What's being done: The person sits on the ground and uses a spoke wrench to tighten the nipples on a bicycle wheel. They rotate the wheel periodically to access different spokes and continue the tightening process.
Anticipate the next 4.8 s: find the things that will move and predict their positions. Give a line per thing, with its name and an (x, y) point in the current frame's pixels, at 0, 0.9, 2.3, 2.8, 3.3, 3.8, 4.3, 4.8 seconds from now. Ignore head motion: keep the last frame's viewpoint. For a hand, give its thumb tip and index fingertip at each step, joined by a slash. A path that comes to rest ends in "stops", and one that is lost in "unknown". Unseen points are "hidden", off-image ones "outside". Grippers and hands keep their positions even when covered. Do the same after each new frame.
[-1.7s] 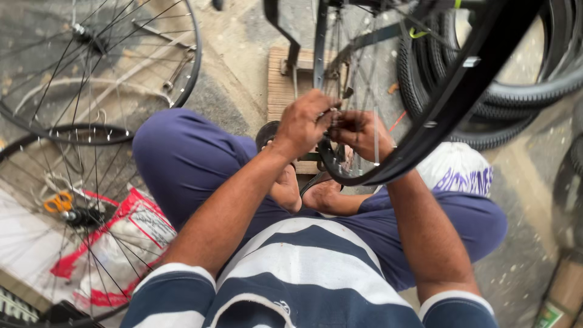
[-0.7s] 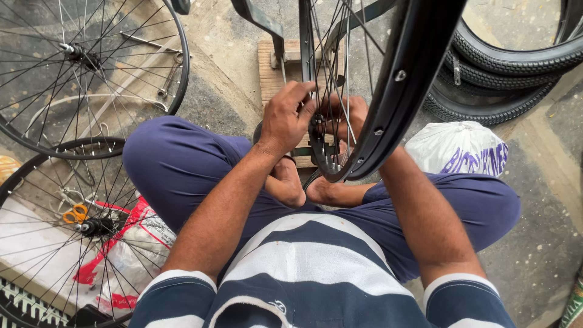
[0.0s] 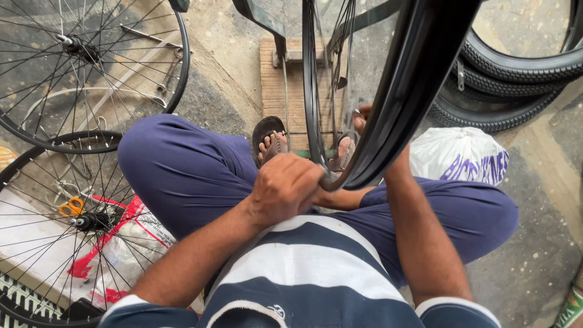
black spoked bicycle wheel: (383, 77) (386, 81) (386, 80) (405, 62) (407, 49) (414, 50) stops
small round metal spoke wrench: (356, 116) (358, 119) (358, 121) (329, 106) (324, 114) (322, 120) stops
left hand: (326, 181)/(325, 163) (318, 174)/(315, 157) (335, 186)/(325, 171) (315, 79)/(300, 47) (334, 101)/(314, 54) (333, 101)/(314, 53) stops
right hand: (355, 121)/(363, 114) (357, 120)/(365, 114) (360, 118)/(368, 112) (331, 113)/(331, 97) (324, 112)/(324, 104) (322, 126)/(319, 119) (311, 122)/(314, 117) (319, 128)/(326, 123)

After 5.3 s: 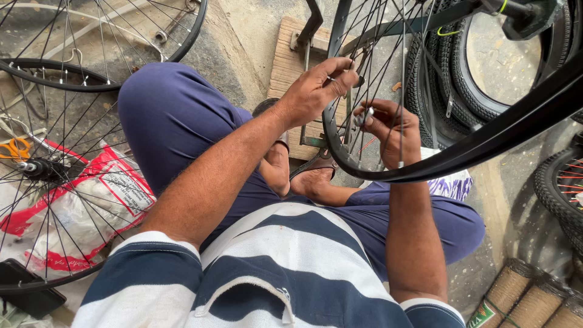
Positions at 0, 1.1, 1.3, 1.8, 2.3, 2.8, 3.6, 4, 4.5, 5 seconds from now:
black spoked bicycle wheel: (446, 80) (443, 87) (442, 91) (423, 94) (426, 100) (423, 98) (436, 95) (441, 94) (438, 100) (434, 98)
small round metal spoke wrench: (363, 116) (339, 114) (343, 111) (365, 129) (363, 126) (360, 126) (363, 119) (340, 121) (334, 121) (345, 110)
left hand: (356, 84)/(353, 72) (343, 122)/(332, 109) (368, 101)/(361, 93) (331, 161)/(336, 149) (333, 161)/(337, 144) (332, 162)/(336, 144) (338, 169)/(342, 153) (333, 163)/(337, 150) (331, 163)/(335, 150) (332, 169)/(336, 156)
right hand: (365, 118)/(365, 104) (350, 120)/(343, 106) (338, 111)/(338, 103) (369, 129)/(374, 124) (366, 123)/(372, 119) (365, 126)/(371, 123) (365, 115)/(369, 107) (341, 128)/(342, 114) (332, 127)/(334, 113) (347, 112)/(346, 101)

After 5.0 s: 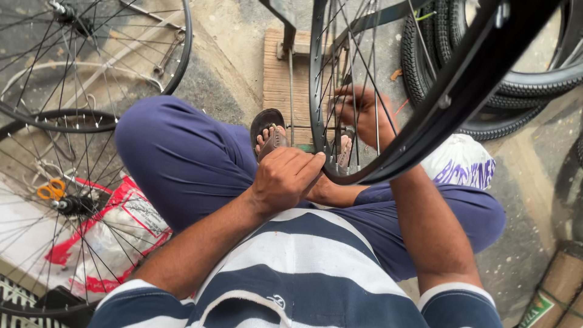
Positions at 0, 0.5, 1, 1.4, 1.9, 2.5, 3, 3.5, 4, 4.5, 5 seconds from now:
black spoked bicycle wheel: (410, 77) (394, 82) (402, 81) (403, 75) (412, 74) (407, 79) (407, 79) (406, 76) (420, 48) (415, 47) (405, 56)
small round metal spoke wrench: (334, 105) (318, 117) (319, 120) (319, 122) (328, 121) (320, 121) (319, 119) (325, 115) (329, 120) (320, 120) (320, 116)
left hand: (319, 168)/(320, 154) (320, 174)/(323, 157) (319, 174)/(324, 158) (322, 175)/(324, 157) (324, 176)/(326, 157) (320, 174)/(324, 158) (314, 172)/(323, 156) (325, 179)/(326, 161) (324, 118)/(323, 109) (330, 134)/(324, 113) (329, 125)/(312, 113)
right hand: (336, 107)/(334, 95) (319, 123)/(315, 111) (314, 135)/(314, 119) (296, 126)/(316, 122) (333, 124)/(327, 116) (319, 131)/(309, 116) (318, 129)/(318, 115) (326, 113)/(325, 105) (330, 113)/(329, 107) (335, 128)/(332, 109) (329, 119)/(325, 109)

